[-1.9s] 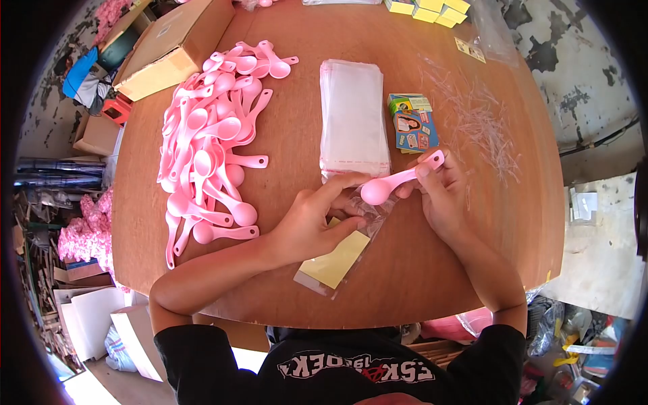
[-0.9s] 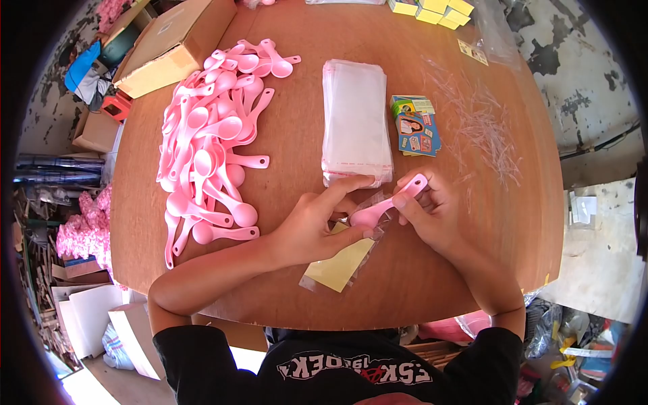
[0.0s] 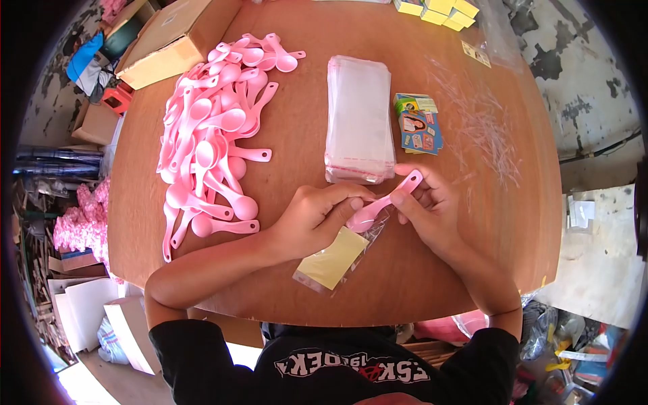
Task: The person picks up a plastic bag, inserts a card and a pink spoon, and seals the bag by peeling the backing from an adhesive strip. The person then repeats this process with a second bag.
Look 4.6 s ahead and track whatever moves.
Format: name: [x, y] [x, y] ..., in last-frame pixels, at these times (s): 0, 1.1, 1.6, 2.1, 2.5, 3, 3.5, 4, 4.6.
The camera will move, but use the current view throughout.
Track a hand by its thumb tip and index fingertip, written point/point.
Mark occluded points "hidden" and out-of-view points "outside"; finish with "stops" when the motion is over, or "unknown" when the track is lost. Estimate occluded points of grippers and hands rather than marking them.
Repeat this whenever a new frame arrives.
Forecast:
pink plastic spoon: [385, 201] [362, 225] [362, 221] [360, 221] [350, 224] [341, 222] [390, 199] [487, 150] hidden
clear plastic bag with yellow card: [341, 246] [335, 249] [336, 247] [335, 245] [333, 245] [332, 244] [348, 251] [513, 160] [365, 258]
left hand: [358, 201]/[370, 195] [357, 200]/[368, 195] [356, 197]/[366, 189] [353, 194]/[364, 184] [348, 188]/[360, 178] [349, 187]/[362, 176] [361, 221]/[373, 171] [345, 213]/[372, 187] [367, 233]/[387, 205]
right hand: [393, 192]/[395, 167] [387, 201]/[385, 198] [391, 195]/[385, 190] [392, 198]/[387, 192] [375, 225]/[370, 208] [367, 233]/[360, 201] [397, 199]/[394, 191] [581, 168]/[573, 155] [390, 193]/[388, 194]

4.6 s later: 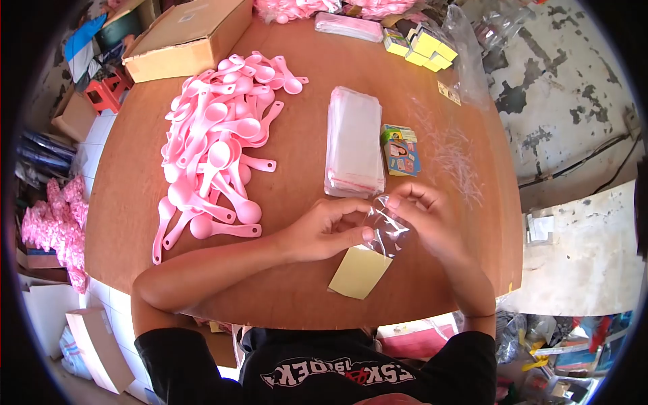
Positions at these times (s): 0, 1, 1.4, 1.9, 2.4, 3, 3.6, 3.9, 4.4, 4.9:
pink plastic spoon: hidden hidden [366, 244] [360, 228] [359, 218] [358, 202] [357, 207] [359, 206] [359, 200] [284, 222]
clear plastic bag with yellow card: [369, 253] [361, 272] [376, 254] [373, 237] [366, 225] [369, 228] [365, 233] [366, 232] [367, 220] [300, 255]
left hand: [371, 231]/[385, 210] [360, 241]/[377, 223] [366, 229]/[385, 210] [361, 213]/[372, 193] [355, 205]/[362, 180] [354, 196]/[365, 191] [340, 201]/[357, 202] [348, 203]/[356, 203] [361, 220]/[365, 171] [287, 251]/[260, 150]
right hand: [390, 198]/[387, 200] [393, 219]/[395, 215] [479, 183]/[484, 184] [441, 164]/[436, 158] [384, 216]/[376, 208] [392, 195]/[383, 191] [395, 208]/[384, 207] [393, 213]/[385, 208] [388, 214]/[384, 199] [397, 213]/[397, 184]

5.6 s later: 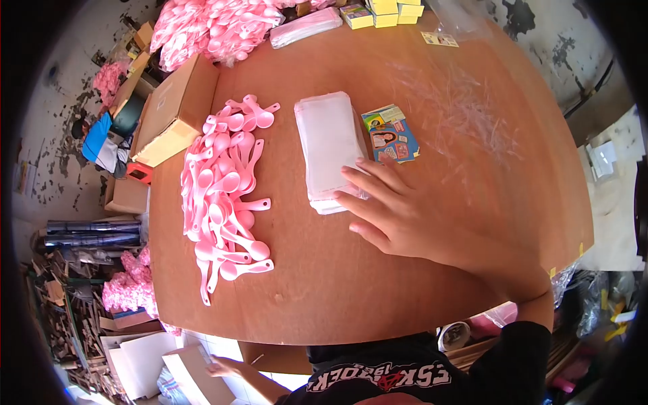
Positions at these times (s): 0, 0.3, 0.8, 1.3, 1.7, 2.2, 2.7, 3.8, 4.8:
clear plastic bag: hidden [325, 154] [324, 154] [308, 191] [304, 182] stops
printed card with yellow back: [394, 141] [394, 141] [394, 141] [394, 141] [393, 142] [385, 171] [383, 193] [364, 197] [379, 176]
left hand: [206, 355]/[204, 361] [141, 327]/[132, 327] [303, 212]/[310, 201] [306, 204]/[309, 197] [300, 196]/[303, 188] [297, 195]/[303, 190] [306, 209]/[309, 203] [307, 212]/[310, 206] [306, 207]/[305, 204]
right hand: [357, 222]/[344, 195] [353, 223]/[341, 187] [363, 211]/[347, 186] [389, 170]/[372, 150] [402, 159]/[397, 147] [403, 169]/[406, 163] [393, 187]/[395, 185] [381, 188]/[384, 183] [401, 181]/[402, 174]

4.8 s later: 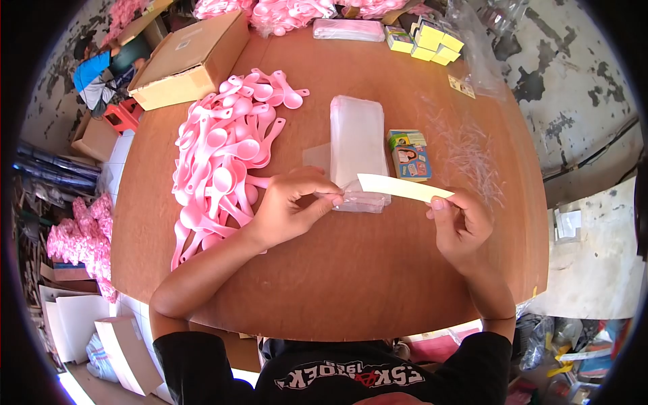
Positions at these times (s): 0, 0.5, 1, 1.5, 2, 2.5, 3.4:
clear plastic bag: [334, 177] [338, 180] [336, 185] [348, 250] [358, 247] [354, 254] [347, 265]
printed card with yellow back: [403, 188] [384, 198] [373, 209] [376, 217] [377, 220] [353, 248] [336, 275]
left hand: [335, 198]/[336, 195] [340, 202]/[341, 198] [342, 212]/[343, 208] [357, 238]/[359, 243] [357, 232]/[361, 235] [360, 239]/[366, 240] [364, 245]/[370, 230]
right hand: [437, 197]/[440, 192] [421, 200]/[425, 199] [412, 206]/[414, 203] [414, 203]/[414, 190] [413, 198]/[405, 192] [388, 230]/[382, 224] [375, 268]/[361, 248]

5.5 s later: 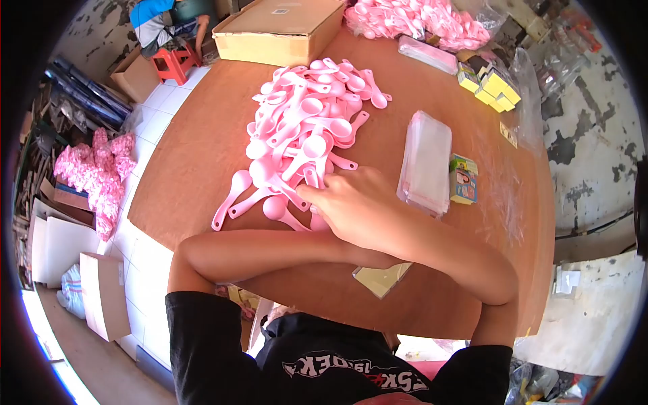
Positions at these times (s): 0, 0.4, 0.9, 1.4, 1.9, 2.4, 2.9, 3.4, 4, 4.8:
clear plastic bag: [383, 273] [384, 273] [398, 260] [407, 246] [405, 244] [407, 246] [403, 250] [401, 255] [448, 221] [505, 203]
printed card with yellow back: [382, 277] [382, 278] [384, 276] [395, 261] [395, 258] [396, 260] [392, 264] [389, 269] [432, 238] [491, 207]
pink plastic spoon: [316, 198] [362, 192] [438, 182] [476, 189] [443, 198] [439, 209] [436, 211] [418, 229] [456, 212] [507, 204]
left hand: [406, 241]/[421, 230] [393, 241]/[411, 233] [413, 254]/[431, 232] [423, 246]/[435, 220] [421, 242]/[431, 214] [423, 234]/[425, 226] [423, 236]/[423, 229] [420, 241]/[422, 228] [423, 251]/[434, 229] [418, 250]/[428, 240]
right hand: [327, 206]/[308, 191] [320, 203]/[327, 200] [422, 181]/[462, 140] [487, 180]/[501, 148] [449, 191]/[463, 165] [440, 205]/[455, 179] [438, 204]/[452, 184] [436, 204]/[439, 184] [487, 189]/[495, 172] [545, 188]/[554, 179]

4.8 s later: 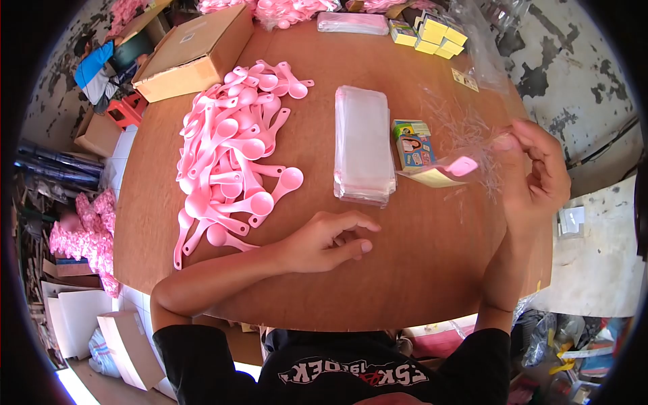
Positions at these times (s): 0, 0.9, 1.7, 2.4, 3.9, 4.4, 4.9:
clear plastic bag: [451, 168] [420, 239] [365, 251] [358, 267] [362, 225] [359, 221] [361, 231]
printed card with yellow back: [431, 178] hidden [357, 272] [353, 287] [361, 254] [360, 239] [363, 243]
pink plastic spoon: [454, 168] [402, 241] [356, 242] [359, 254] [345, 222] [342, 208] [343, 210]
left hand: [365, 244]/[376, 229] [351, 221]/[361, 212] [361, 224]/[374, 203] [361, 241]/[372, 220] [343, 198]/[353, 182] [333, 191]/[343, 180] [326, 197]/[344, 188]
right hand: [503, 134]/[512, 119] [436, 220]/[437, 194] [384, 192]/[383, 183] [382, 217]/[381, 214] [395, 185]/[389, 182] [376, 184]/[373, 179] [382, 187]/[377, 194]

